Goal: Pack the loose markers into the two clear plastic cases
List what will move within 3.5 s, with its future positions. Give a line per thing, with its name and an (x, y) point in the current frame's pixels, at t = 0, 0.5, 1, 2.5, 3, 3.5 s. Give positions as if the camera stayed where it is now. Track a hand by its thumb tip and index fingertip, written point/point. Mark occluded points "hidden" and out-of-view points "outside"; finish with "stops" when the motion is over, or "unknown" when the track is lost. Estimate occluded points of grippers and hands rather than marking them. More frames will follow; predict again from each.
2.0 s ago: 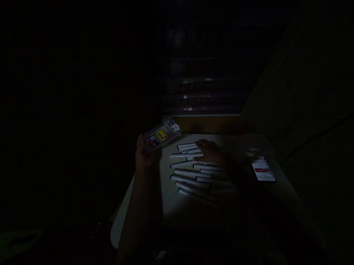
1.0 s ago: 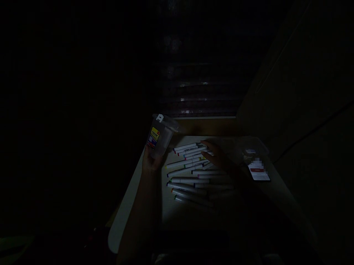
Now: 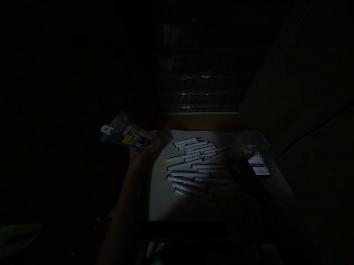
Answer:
clear plastic case with hinged lid: (128, 135) (136, 145) (137, 148) (145, 147) stops
clear plastic case with yellow label: (251, 144) (251, 144) (251, 144) hidden hidden (220, 122)
left hand: (153, 146)/(145, 137) (156, 157)/(148, 148) (157, 160)/(150, 152) (181, 162)/(183, 154) (195, 147)/(195, 140) (194, 149)/(196, 143)
right hand: (228, 166)/(221, 160) (237, 167)/(237, 164) unknown

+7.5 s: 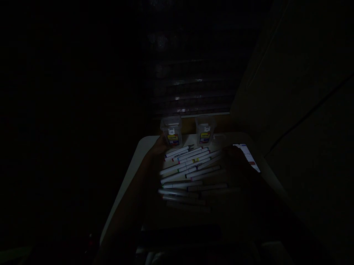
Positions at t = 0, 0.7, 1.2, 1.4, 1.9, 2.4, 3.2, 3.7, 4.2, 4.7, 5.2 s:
clear plastic case with hinged lid: hidden (164, 135) (168, 142) (171, 144) (172, 141) (172, 141) stops
white marker with dark cap: hidden hidden hidden (218, 151) (196, 147) (194, 148) (188, 150) (187, 151) (178, 147) stops

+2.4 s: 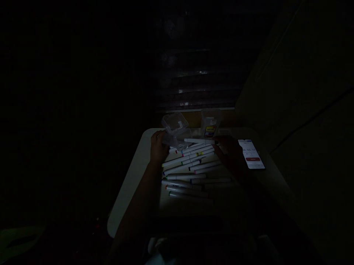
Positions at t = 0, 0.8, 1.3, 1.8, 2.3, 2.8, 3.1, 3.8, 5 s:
white marker with dark cap: (199, 141) (193, 143) (192, 144) (181, 140) stops
white marker with dark cap and printed barrel: (206, 166) (206, 166) (206, 166) (206, 166) (206, 166) (210, 164) (211, 164) (213, 163) (225, 146)
right hand: (215, 145)/(212, 139) (205, 149)/(203, 144) (204, 150)/(203, 145) (217, 149)/(213, 147) (222, 157)/(222, 153) (217, 157)/(216, 150) unknown

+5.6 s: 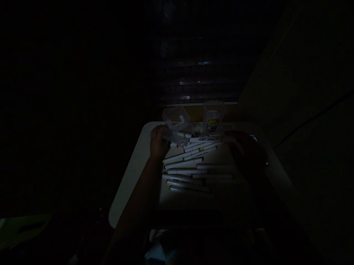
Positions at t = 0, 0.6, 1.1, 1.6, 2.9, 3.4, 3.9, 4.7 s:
white marker with dark cap and printed barrel: (207, 139) (198, 140) (180, 137) (180, 137) hidden hidden hidden hidden
white marker with yellow cap: hidden hidden hidden hidden (215, 147) (219, 147) (230, 136) (220, 138)
right hand: (229, 142)/(225, 134) (210, 147)/(205, 141) (209, 147)/(204, 146) (215, 144)/(211, 144) (226, 142)/(227, 136) (228, 143)/(229, 138) (238, 133)/(239, 127) (228, 131)/(227, 117)

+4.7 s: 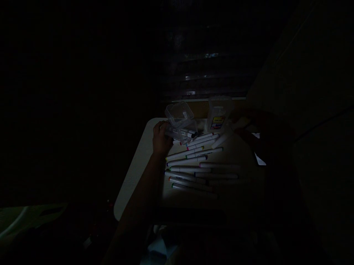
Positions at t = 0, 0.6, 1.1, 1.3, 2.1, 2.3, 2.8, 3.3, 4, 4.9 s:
white marker with yellow cap: (226, 136) (208, 135) (202, 136) (199, 138) (193, 139) (192, 139) (191, 139) (182, 136) (180, 135) (179, 134)
right hand: (235, 129)/(234, 114) (227, 131)/(223, 126) (210, 139)/(207, 132) (207, 142)/(202, 138) (203, 147)/(196, 143) (202, 146)/(196, 143) (202, 146)/(195, 143) (202, 147)/(194, 144) (209, 149)/(204, 145) (221, 151)/(218, 149)

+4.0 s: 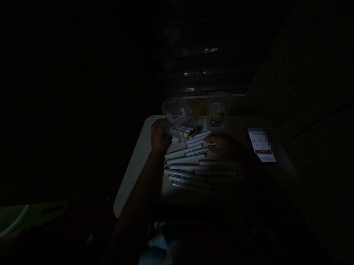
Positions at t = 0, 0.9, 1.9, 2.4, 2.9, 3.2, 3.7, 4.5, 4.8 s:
white marker with green cap: (201, 151) (203, 150) (211, 143) (214, 141) (211, 143) (211, 144) (213, 135) (198, 140) (197, 137)
right hand: (208, 146)/(203, 143) (220, 148)/(217, 147) (224, 136)/(219, 133) (224, 135)/(219, 131) (224, 134)/(219, 129) (226, 133)/(221, 126) (240, 128)/(236, 121) (220, 136)/(217, 130) (216, 136)/(216, 131)

